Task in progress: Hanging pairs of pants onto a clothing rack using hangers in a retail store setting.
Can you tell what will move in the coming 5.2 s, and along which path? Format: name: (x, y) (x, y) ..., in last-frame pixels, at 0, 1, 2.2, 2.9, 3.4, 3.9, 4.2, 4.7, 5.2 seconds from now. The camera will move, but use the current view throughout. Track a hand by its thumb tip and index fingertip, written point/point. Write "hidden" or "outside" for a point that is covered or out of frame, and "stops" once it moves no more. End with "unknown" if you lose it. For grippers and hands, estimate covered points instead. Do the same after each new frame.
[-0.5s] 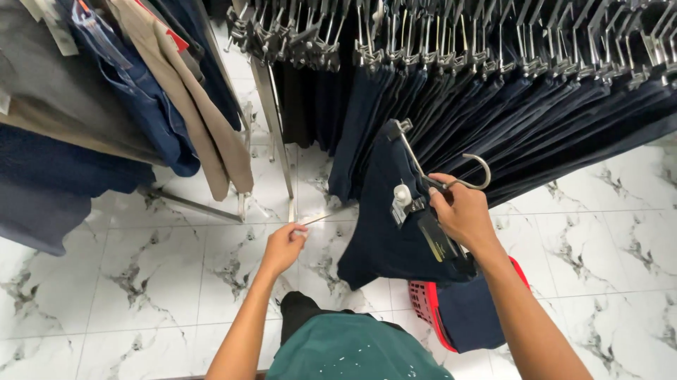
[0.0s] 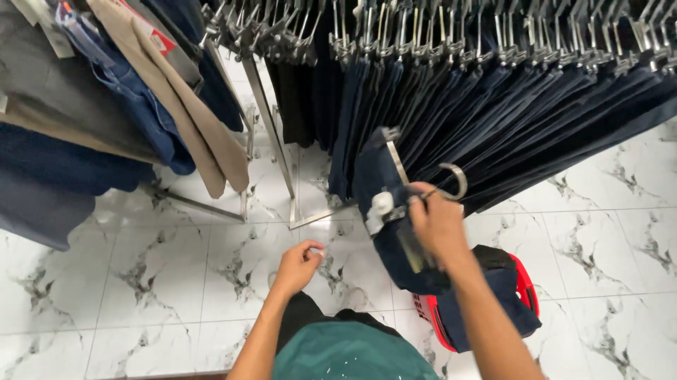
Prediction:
navy pants on a clip hanger: (396, 216) (420, 214) (299, 197) (265, 208) (229, 201) (220, 207) (296, 202) (324, 174) (339, 136)
left hand: (317, 258)/(322, 250) (271, 255)/(279, 255) (322, 193)/(306, 177) (266, 197)/(272, 174) (236, 188)/(239, 163) (246, 189)/(249, 165) (313, 186)/(316, 167) (342, 166)/(340, 149) (345, 130)/(353, 116)
right hand: (418, 198)/(415, 185) (456, 183)/(454, 173) (308, 201)/(311, 194) (362, 210)/(369, 197) (371, 208)/(375, 195) (369, 206)/(372, 193) (343, 191)/(346, 163) (358, 144)/(356, 136) (346, 161)/(341, 156)

